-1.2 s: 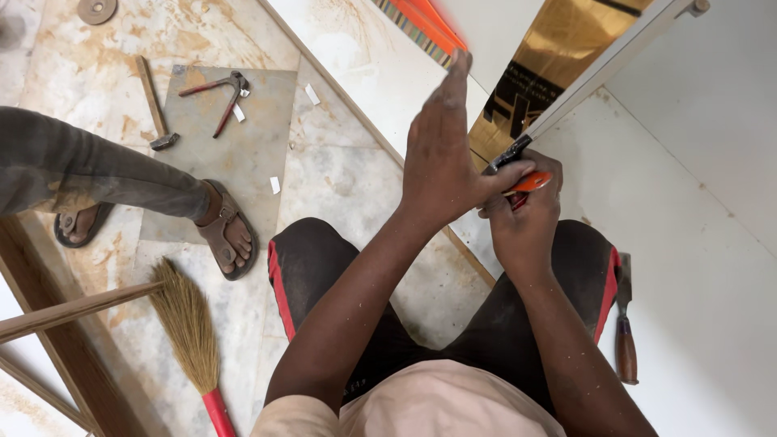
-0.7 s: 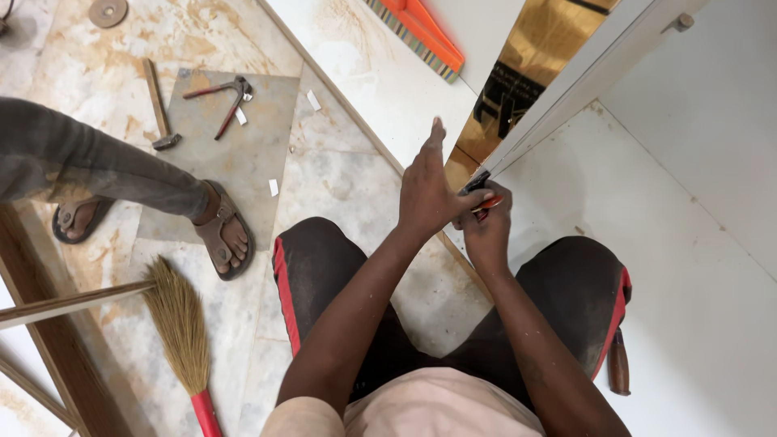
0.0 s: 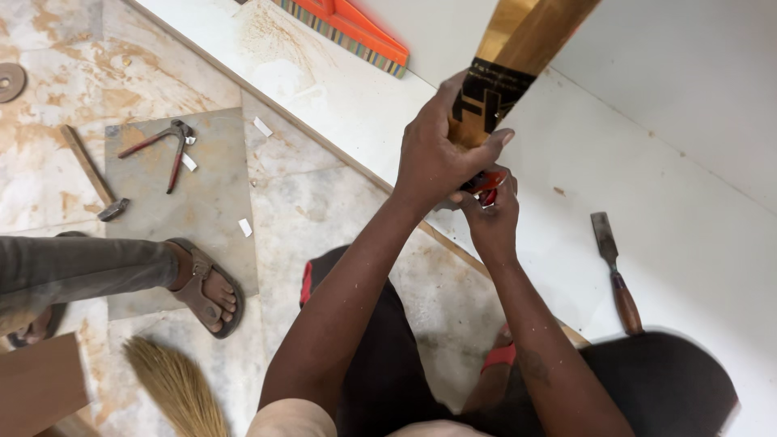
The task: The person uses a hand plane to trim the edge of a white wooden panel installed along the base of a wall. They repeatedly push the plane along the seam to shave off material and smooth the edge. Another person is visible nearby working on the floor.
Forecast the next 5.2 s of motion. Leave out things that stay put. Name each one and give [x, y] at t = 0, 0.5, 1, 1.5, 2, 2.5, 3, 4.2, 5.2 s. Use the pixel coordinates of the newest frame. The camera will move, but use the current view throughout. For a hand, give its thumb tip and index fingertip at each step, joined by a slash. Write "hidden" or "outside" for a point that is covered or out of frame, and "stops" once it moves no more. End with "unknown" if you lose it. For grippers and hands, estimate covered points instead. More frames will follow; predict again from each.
black and red hand plane: [482, 188] [488, 196] [492, 187] [487, 193] [492, 195] [489, 207] [469, 209] [473, 214] [500, 193]
left hand: [510, 139]/[476, 76] [523, 137]/[491, 63] [467, 229]/[446, 234] [474, 213]/[491, 210] [476, 214]/[494, 218] [473, 220]/[488, 219] [453, 224]/[468, 222] [450, 230]/[464, 227] [469, 220]/[486, 218]
right hand: [449, 191]/[473, 172] [489, 175]/[491, 160] [503, 193]/[508, 172] [465, 213]/[504, 176] [462, 217]/[508, 179] [464, 226]/[501, 187] [452, 221]/[478, 189] [457, 222]/[477, 198] [489, 205]/[515, 172]

